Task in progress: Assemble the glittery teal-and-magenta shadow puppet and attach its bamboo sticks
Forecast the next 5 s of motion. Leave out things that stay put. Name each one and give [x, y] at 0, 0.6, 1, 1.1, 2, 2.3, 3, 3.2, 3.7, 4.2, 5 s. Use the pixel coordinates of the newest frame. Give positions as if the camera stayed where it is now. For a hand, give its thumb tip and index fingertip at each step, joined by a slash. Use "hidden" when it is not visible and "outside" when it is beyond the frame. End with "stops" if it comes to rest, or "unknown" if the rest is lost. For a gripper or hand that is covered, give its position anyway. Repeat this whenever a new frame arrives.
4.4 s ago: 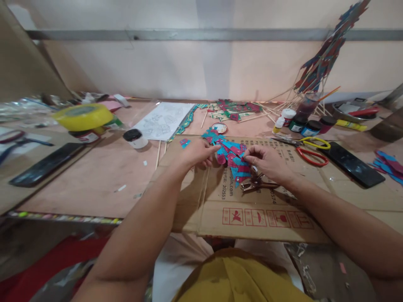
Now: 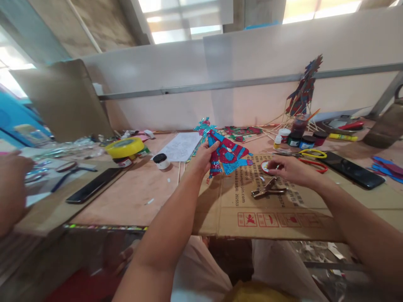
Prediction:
teal-and-magenta shadow puppet: [222, 148] [223, 149] [222, 149] [222, 149] [219, 146] [219, 147] [217, 144] [216, 143] [210, 136] stops
metal hole punch pliers: [268, 190] [265, 191] [259, 194] [255, 196] [257, 164] [254, 150] [254, 160] [253, 163] [251, 160] stops
left hand: [221, 142]/[219, 141] [221, 143]/[218, 140] [221, 142]/[219, 139] [220, 141]/[218, 139] [219, 142]/[217, 139] [218, 141]/[216, 141] [215, 138]/[212, 138] [214, 137]/[212, 137] [213, 135]/[209, 133] [214, 137]/[209, 133] [214, 137]/[211, 136]
right hand: [268, 171]/[267, 172] [278, 192]/[272, 191] [272, 197]/[266, 194] [268, 199]/[262, 195] [257, 163]/[252, 169] [249, 157]/[245, 158] [254, 166]/[256, 173] [254, 169]/[253, 175] [257, 164]/[255, 166] [259, 163]/[257, 161] [260, 166]/[257, 164]

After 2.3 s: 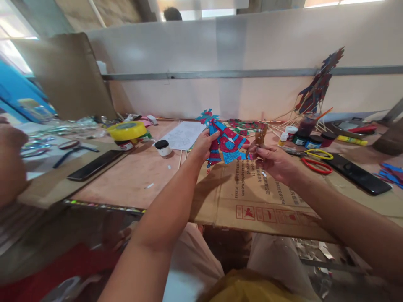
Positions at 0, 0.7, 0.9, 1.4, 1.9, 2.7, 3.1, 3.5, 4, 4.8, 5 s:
teal-and-magenta shadow puppet: [223, 139] [221, 135] [220, 134] [215, 126] [215, 125] [214, 126] [221, 135] [219, 132] [217, 133] [209, 132] [205, 133]
metal hole punch pliers: [259, 144] [257, 155] [256, 158] [254, 155] stops
left hand: [222, 133]/[220, 132] [219, 129]/[217, 128] [219, 128]/[216, 127] [218, 125]/[214, 122] [219, 127]/[214, 123] [220, 127]/[216, 126] [226, 134]/[222, 131] [227, 135]/[221, 133] [225, 134]/[219, 133] [223, 135]/[217, 133] [218, 138]/[212, 135]
right hand: [254, 151]/[249, 152] [257, 162]/[258, 169] [256, 165]/[255, 170] [260, 160]/[258, 161] [262, 159]/[260, 157] [263, 162]/[260, 160] [263, 161]/[260, 161] [263, 162]/[261, 160] [260, 165]/[257, 165] [255, 162]/[259, 161] [255, 161]/[261, 161]

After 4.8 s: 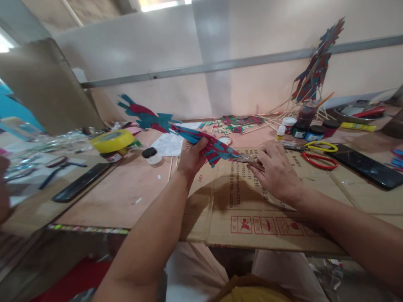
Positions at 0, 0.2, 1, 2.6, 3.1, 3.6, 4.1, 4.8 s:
teal-and-magenta shadow puppet: [193, 137] [186, 139] [188, 156] [191, 158] [210, 139] [210, 141] [215, 143] [216, 147]
left hand: [208, 139]/[203, 137] [202, 144]/[196, 140] [187, 147]/[188, 155] [179, 151]/[184, 158] [219, 145]/[214, 135] [221, 147]/[219, 141] [228, 153]/[222, 140] [227, 154]/[219, 138]
right hand: [250, 165]/[255, 163] [250, 165]/[257, 164] [253, 164]/[263, 166] [255, 164]/[262, 166] [247, 170]/[253, 178] [246, 171]/[253, 182] stops

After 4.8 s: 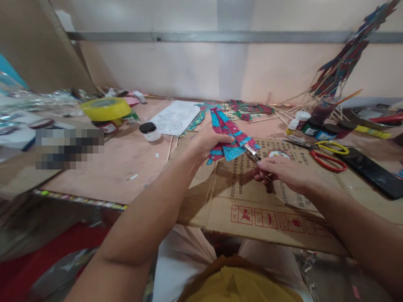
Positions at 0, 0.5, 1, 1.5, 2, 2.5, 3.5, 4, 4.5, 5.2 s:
teal-and-magenta shadow puppet: [224, 132] [223, 133] [221, 129] [219, 124] [203, 135] [201, 140] [202, 140] [203, 139] [206, 141] [200, 148]
right hand: [255, 165]/[258, 178] [253, 166]/[256, 179] [255, 163]/[262, 172] [260, 162]/[265, 164] [264, 163]/[265, 166] [265, 165]/[266, 166] [266, 163]/[269, 169] [265, 164]/[267, 167] [272, 157]/[274, 164] [274, 156]/[275, 164]

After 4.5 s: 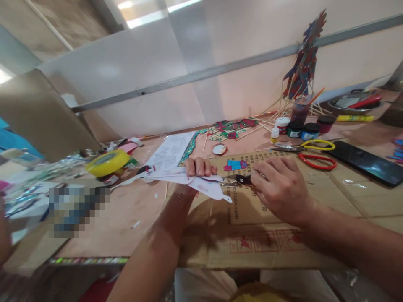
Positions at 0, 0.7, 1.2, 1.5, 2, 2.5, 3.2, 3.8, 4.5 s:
teal-and-magenta shadow puppet: [188, 179] [186, 185] [187, 181] [187, 179] [188, 175] [187, 159] [193, 151] [195, 155] [194, 159]
metal hole punch pliers: [240, 180] [238, 180] [237, 184] [238, 183] [243, 176] [247, 174] [246, 170] [246, 170] [245, 178]
left hand: [188, 173]/[190, 177] [177, 175]/[189, 180] unknown
right hand: [252, 177]/[256, 183] [253, 177]/[257, 183] [253, 181]/[256, 188] [253, 180]/[256, 188] [254, 172]/[256, 177] [246, 178]/[252, 177] [251, 173]/[247, 171] [262, 178]/[246, 165] [260, 187]/[247, 168]

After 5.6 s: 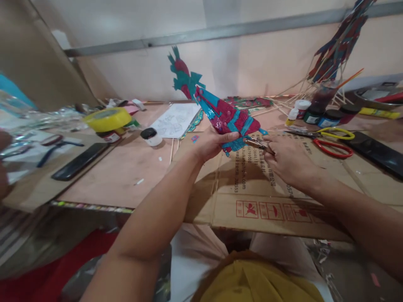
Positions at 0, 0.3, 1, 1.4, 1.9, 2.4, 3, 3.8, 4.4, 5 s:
teal-and-magenta shadow puppet: [215, 110] [209, 107] [209, 107] [208, 106] [213, 110] [207, 111] [199, 117] [201, 122] [200, 128] [195, 147]
metal hole punch pliers: [258, 144] [257, 141] [262, 141] [269, 135] [260, 144] [259, 141] [261, 139] [263, 140] [265, 141] [260, 151]
left hand: [242, 136]/[237, 125] [240, 133]/[236, 122] [227, 116]/[226, 118] [224, 120]/[222, 117] [232, 119]/[227, 115] [237, 124]/[225, 115] [240, 129]/[227, 123] [242, 131]/[233, 128] [235, 131]/[228, 138] [189, 165]/[211, 151]
right hand: [266, 153]/[259, 154] [263, 151]/[257, 154] [264, 150]/[267, 160] [268, 144]/[270, 156] [265, 154]/[265, 160] [267, 151]/[264, 153] [269, 149]/[268, 148] [270, 149]/[269, 147] [269, 150]/[268, 148] [265, 153]/[278, 156]

